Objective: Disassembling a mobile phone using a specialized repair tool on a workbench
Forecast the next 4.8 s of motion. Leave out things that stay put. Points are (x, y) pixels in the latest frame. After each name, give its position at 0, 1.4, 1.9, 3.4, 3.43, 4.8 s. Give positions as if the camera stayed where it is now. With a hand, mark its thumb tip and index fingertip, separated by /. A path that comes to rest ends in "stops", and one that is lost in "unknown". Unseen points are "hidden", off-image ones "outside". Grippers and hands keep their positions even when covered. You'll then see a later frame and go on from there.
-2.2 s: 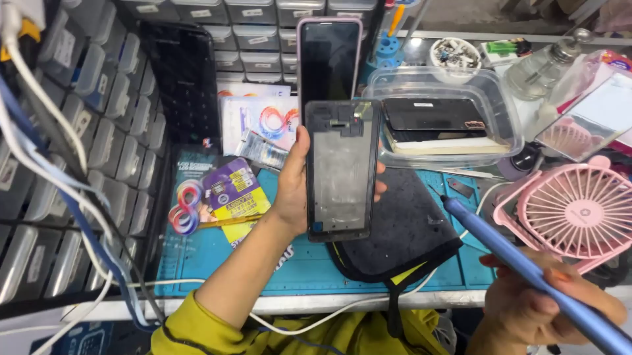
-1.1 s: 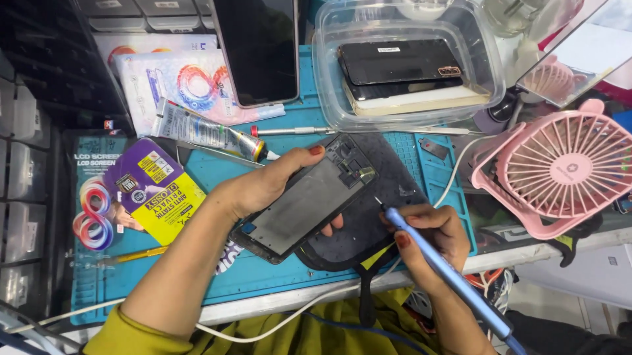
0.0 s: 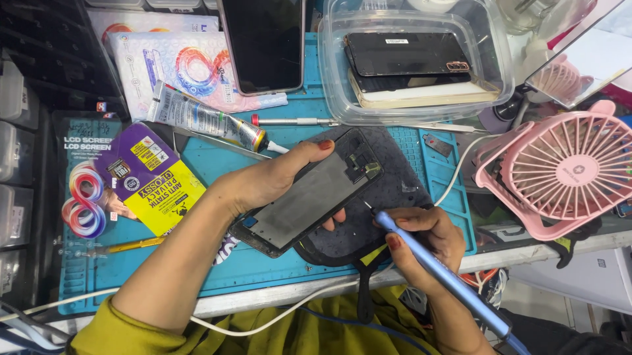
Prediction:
black phone frame without screen: (309, 194) (328, 174) (323, 173) (321, 178) stops
blue corded rotary tool pen: (442, 274) (399, 300) stops
left hand: (331, 144)/(345, 209) (348, 162)/(361, 152) (341, 162)/(354, 152) (333, 166)/(346, 151) stops
right hand: (391, 236)/(404, 228) (373, 267)/(396, 269) (374, 264)/(396, 268) stops

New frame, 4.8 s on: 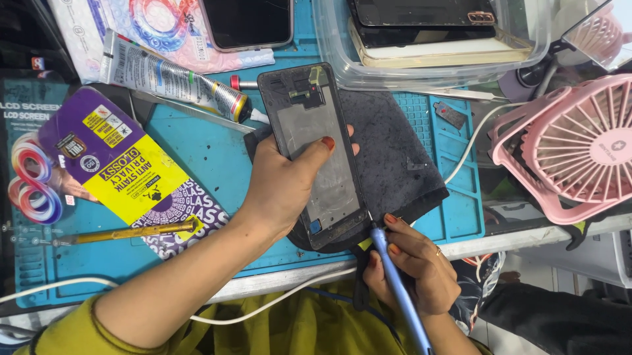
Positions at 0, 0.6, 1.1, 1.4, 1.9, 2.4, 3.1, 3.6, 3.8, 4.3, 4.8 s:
blue corded rotary tool pen: (400, 291) (398, 289) (397, 289) (396, 286) (400, 281) (423, 285) (404, 277) (400, 267) (399, 269) (394, 250) (392, 246)
right hand: (369, 252)/(392, 257) (369, 250)/(389, 255) (368, 251)/(390, 255) (368, 248)/(389, 250) (367, 244)/(389, 244) (397, 256)/(420, 245) (370, 241)/(396, 245) (366, 231)/(389, 230) (365, 233)/(388, 234) (361, 213)/(380, 209) (358, 212)/(377, 203)

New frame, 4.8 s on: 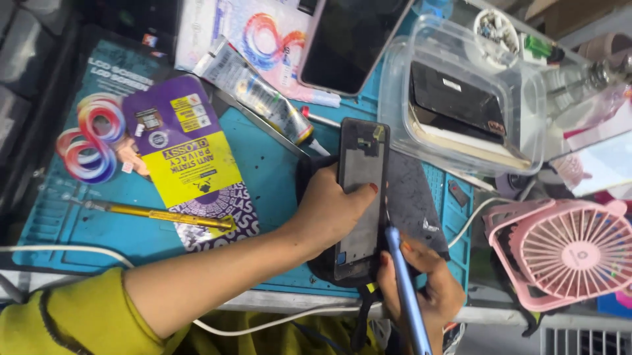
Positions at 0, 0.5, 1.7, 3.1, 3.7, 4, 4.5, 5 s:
black phone frame without screen: (361, 201) (360, 207) (365, 205) (378, 228) (291, 78) (236, 81) (234, 68) (342, 229)
blue corded rotary tool pen: (408, 293) (411, 281) (432, 288) (424, 266) (348, 285) (255, 255) (472, 233) (475, 269)
purple and yellow screen protector package: (190, 164) (190, 164) (190, 164) (190, 164) (190, 164) (219, 196) (400, 230) (413, 227)
left hand: (372, 185)/(387, 181) (377, 171)/(353, 197) (377, 172)/(361, 196) (395, 203)/(402, 211) outside/(341, 2) outside (209, 1)/outside (383, 213)/(373, 176)
right hand: (381, 255)/(401, 252) (385, 242)/(405, 244) (412, 257)/(437, 258) (401, 230)/(428, 229) (316, 227)/(330, 213) (245, 195)/(256, 156) (447, 199)/(461, 188) (465, 213)/(469, 221)

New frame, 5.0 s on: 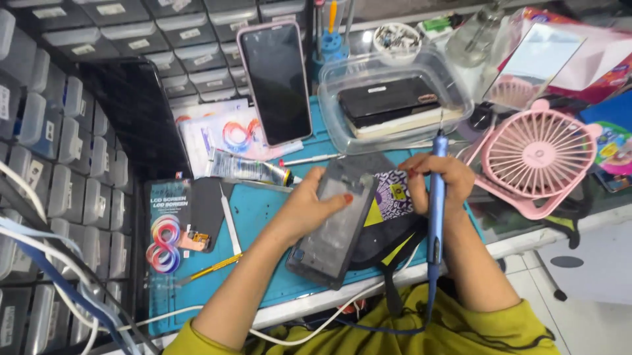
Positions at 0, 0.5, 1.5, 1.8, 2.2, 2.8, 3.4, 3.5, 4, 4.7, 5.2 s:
black phone frame without screen: (334, 223) (345, 230) (349, 208) (347, 209) (344, 209) (344, 209) (337, 209) stops
blue corded rotary tool pen: (436, 202) (469, 205) (444, 256) (435, 254) (434, 255) (443, 259) (439, 261) (442, 261) (442, 265) stops
purple and yellow screen protector package: (385, 197) (399, 195) stops
left hand: (351, 197)/(339, 177) (383, 242)/(341, 169) (374, 235)/(365, 173) (374, 234)/(364, 174) (377, 234)/(367, 172) (379, 232)/(369, 171) stops
right hand: (406, 168)/(413, 172) (452, 179)/(454, 160) (416, 242)/(436, 220) (410, 238)/(426, 226) (411, 240)/(425, 230) (414, 235)/(431, 230) (411, 239)/(428, 238) (415, 239)/(431, 239) (417, 244)/(430, 246) stops

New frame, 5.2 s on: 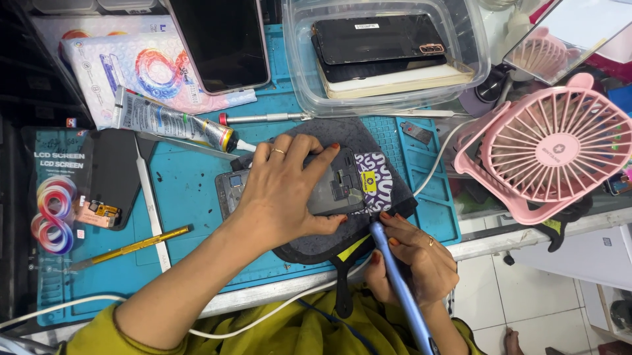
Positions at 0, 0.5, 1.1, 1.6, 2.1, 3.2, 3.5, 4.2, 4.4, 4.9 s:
blue corded rotary tool pen: (399, 282) (395, 279) (392, 275) (387, 268) (390, 270) (391, 260) (429, 264) (393, 251) (396, 255) (385, 239)
left hand: (344, 220)/(333, 145) (344, 221)/(333, 145) (343, 221)/(333, 145) (343, 221)/(333, 145) (344, 221)/(332, 145) (343, 222)/(333, 146) (344, 222)/(329, 141) (345, 223)/(327, 145) (345, 223)/(327, 145) (344, 222)/(329, 128)
right hand: (373, 253)/(391, 254) (369, 246)/(388, 248) (367, 243)/(387, 249) (366, 233)/(382, 235) (366, 235)/(382, 236) (362, 224)/(379, 222) (387, 227)/(409, 218) (360, 209)/(379, 202) (361, 211)/(380, 205) (355, 201)/(371, 192)

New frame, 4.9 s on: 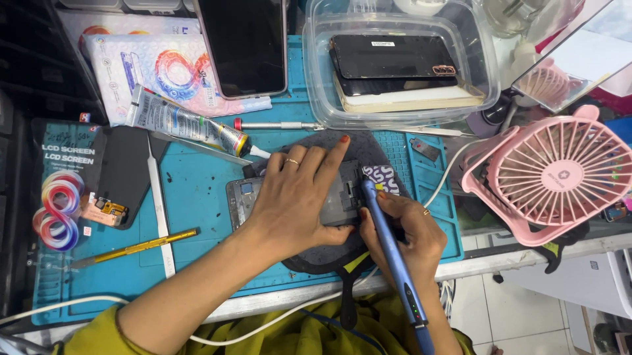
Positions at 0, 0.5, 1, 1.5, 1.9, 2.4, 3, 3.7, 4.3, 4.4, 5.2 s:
blue corded rotary tool pen: (393, 251) (386, 249) (390, 250) (388, 249) (388, 249) (386, 247) (403, 273) (400, 267) (405, 277) (403, 270) (406, 270)
right hand: (364, 212)/(382, 205) (358, 213)/(374, 205) (359, 213)/(371, 204) (355, 214)/(368, 203) (357, 214)/(370, 201) (358, 212)/(372, 202) (378, 224)/(390, 219) (383, 224)/(394, 221) stops

